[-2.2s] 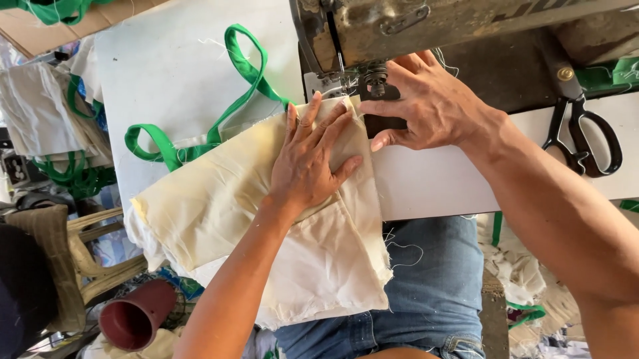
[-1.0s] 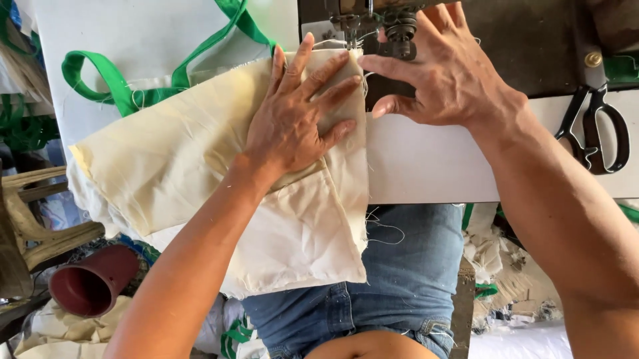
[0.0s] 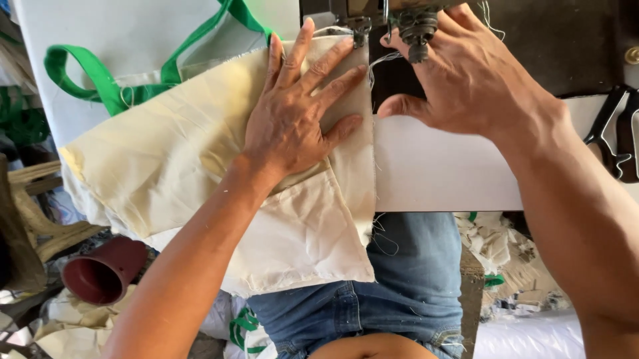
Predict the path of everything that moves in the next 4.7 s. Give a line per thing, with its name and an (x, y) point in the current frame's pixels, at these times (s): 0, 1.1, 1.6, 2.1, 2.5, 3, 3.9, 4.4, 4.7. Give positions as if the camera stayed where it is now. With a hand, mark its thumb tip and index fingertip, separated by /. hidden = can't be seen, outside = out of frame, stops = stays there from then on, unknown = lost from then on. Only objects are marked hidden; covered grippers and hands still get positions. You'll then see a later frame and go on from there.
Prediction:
cream tote bag with green handles: (232, 165) (231, 182) (226, 180) (227, 184) (231, 179) (220, 171) (212, 232) (235, 191) (239, 199)
left hand: (363, 115)/(365, 71) (362, 117)/(365, 69) (360, 117)/(365, 69) (360, 123)/(366, 77) (364, 109)/(371, 64) (356, 108)/(368, 62) (386, 310)/(390, 240) (372, 297)/(367, 268) (376, 304)/(372, 286)

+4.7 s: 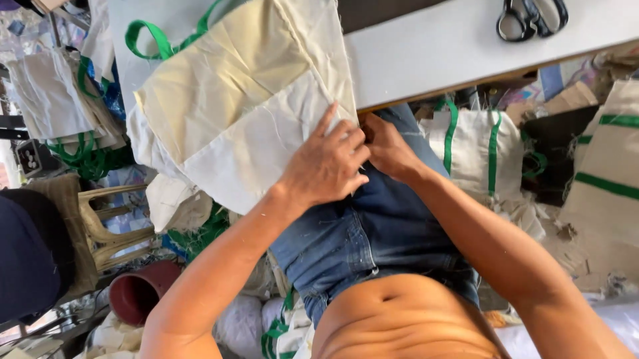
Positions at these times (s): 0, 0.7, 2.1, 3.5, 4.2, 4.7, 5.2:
cream tote bag with green handles: (250, 100) (253, 107) (230, 117) (218, 123) (192, 139) (187, 139) (172, 135)
left hand: (367, 180)/(357, 155) (298, 160)/(317, 149) (288, 165)/(283, 165) (279, 163)/(266, 159) (271, 156)/(268, 152) (241, 158)/(262, 152) (245, 164)/(260, 150)
right hand: (349, 149)/(354, 131) (356, 164)/(356, 141) (323, 169)/(319, 140) (326, 179)/(313, 180) (247, 160)/(257, 169) (251, 150)/(240, 144) (250, 163)/(241, 149)

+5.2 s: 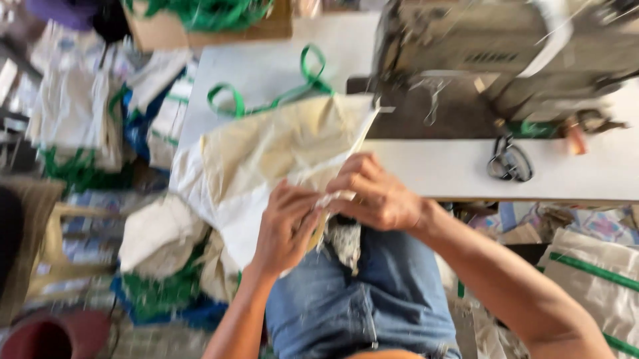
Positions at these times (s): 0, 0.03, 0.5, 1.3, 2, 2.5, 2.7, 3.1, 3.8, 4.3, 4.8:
cream tote bag with green handles: (275, 172) (273, 169) (285, 164) (284, 159) (282, 156) (282, 153) (281, 152) (281, 154) (279, 155) (279, 152) (297, 146)
left hand: (321, 208)/(330, 201) (323, 208)/(331, 202) (336, 211)/(332, 205) (345, 215)/(340, 210) (343, 206)/(338, 210) (339, 206)/(335, 207) (337, 207)/(331, 210) (340, 205)/(334, 209) (334, 216)/(329, 205) (341, 213)/(324, 212) (318, 192)/(306, 202)
right hand: (331, 207)/(327, 195) (333, 208)/(329, 197) (335, 197)/(341, 197) (344, 189)/(347, 200) (337, 197)/(348, 195) (341, 183)/(348, 195) (340, 184)/(345, 196) (341, 185)/(346, 198) (331, 188)/(337, 196) (332, 183)/(333, 198) (367, 173)/(372, 150)

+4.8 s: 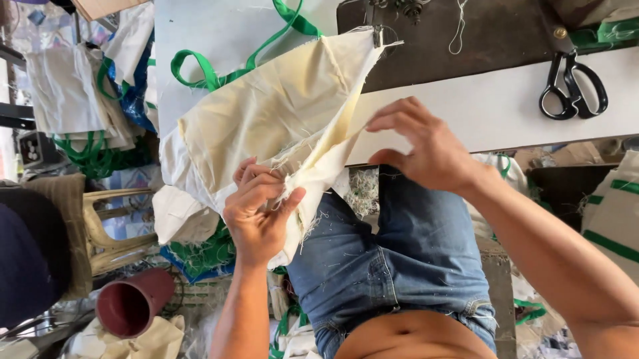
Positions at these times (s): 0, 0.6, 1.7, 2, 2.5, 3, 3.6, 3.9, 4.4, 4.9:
cream tote bag with green handles: (270, 135) (272, 138) (259, 148) (262, 152) (270, 152) (290, 142) (291, 147) (299, 149) (307, 144) (305, 140)
left hand: (305, 190)/(294, 202) (296, 183)/(287, 191) (308, 193)/(304, 193) (295, 195)/(296, 193) (293, 195)/(293, 196) (322, 199)/(320, 200) (368, 213)/(368, 221) (374, 216)/(372, 223) (380, 220)/(378, 225) (371, 217)/(365, 222)
right hand: (368, 150)/(371, 120) (360, 107)/(359, 101) (337, 201)/(336, 201) (318, 192)/(313, 191) (368, 208)/(354, 172) (402, 217)/(416, 198) (383, 227)/(409, 204) (383, 228)/(400, 201) (391, 231)/(397, 190) (404, 215)/(400, 185)

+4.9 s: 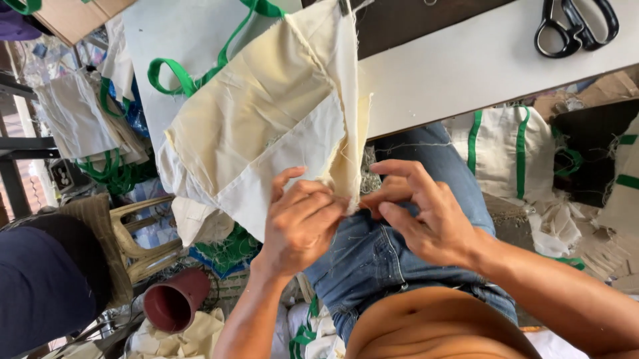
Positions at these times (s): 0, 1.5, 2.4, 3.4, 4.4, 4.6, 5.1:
cream tote bag with green handles: (268, 135) (258, 109) (246, 79) (237, 62) (240, 84) (239, 84) (245, 87)
left hand: (348, 203)/(345, 209) (309, 190)/(311, 197) (329, 84)/(325, 80) (329, 48)/(329, 36) (358, 138)/(354, 148) (343, 129)/(348, 144) (362, 145)/(358, 154)
right hand: (387, 196)/(377, 165) (351, 65)/(343, 71) (344, 89)/(349, 95) (344, 47)/(348, 56) (342, 36)/(356, 39) (343, 45)/(360, 45) (374, 66)/(348, 50)

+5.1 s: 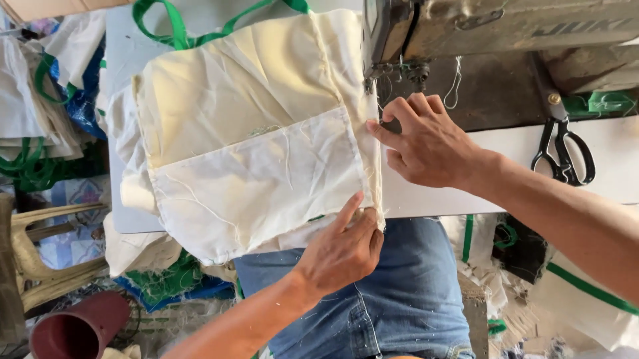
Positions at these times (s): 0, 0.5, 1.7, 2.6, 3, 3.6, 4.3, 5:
cream tote bag with green handles: (255, 138) (263, 127) (297, 113) (292, 101) (284, 92) (272, 92) (268, 104) (264, 107)
left hand: (374, 228)/(367, 235) (375, 218)/(372, 214) (379, 203)/(373, 208) (375, 195)/(372, 193) (373, 190)/(371, 187) (375, 172)/(374, 174) (374, 176)/(370, 172) (373, 181)/(375, 185)
right hand: (395, 148)/(372, 126) (388, 152)/(379, 125) (392, 147)/(392, 113) (383, 140)/(391, 94) (386, 141)/(382, 102) (394, 169)/(375, 120) (385, 176)/(383, 168) (385, 180)/(379, 178)

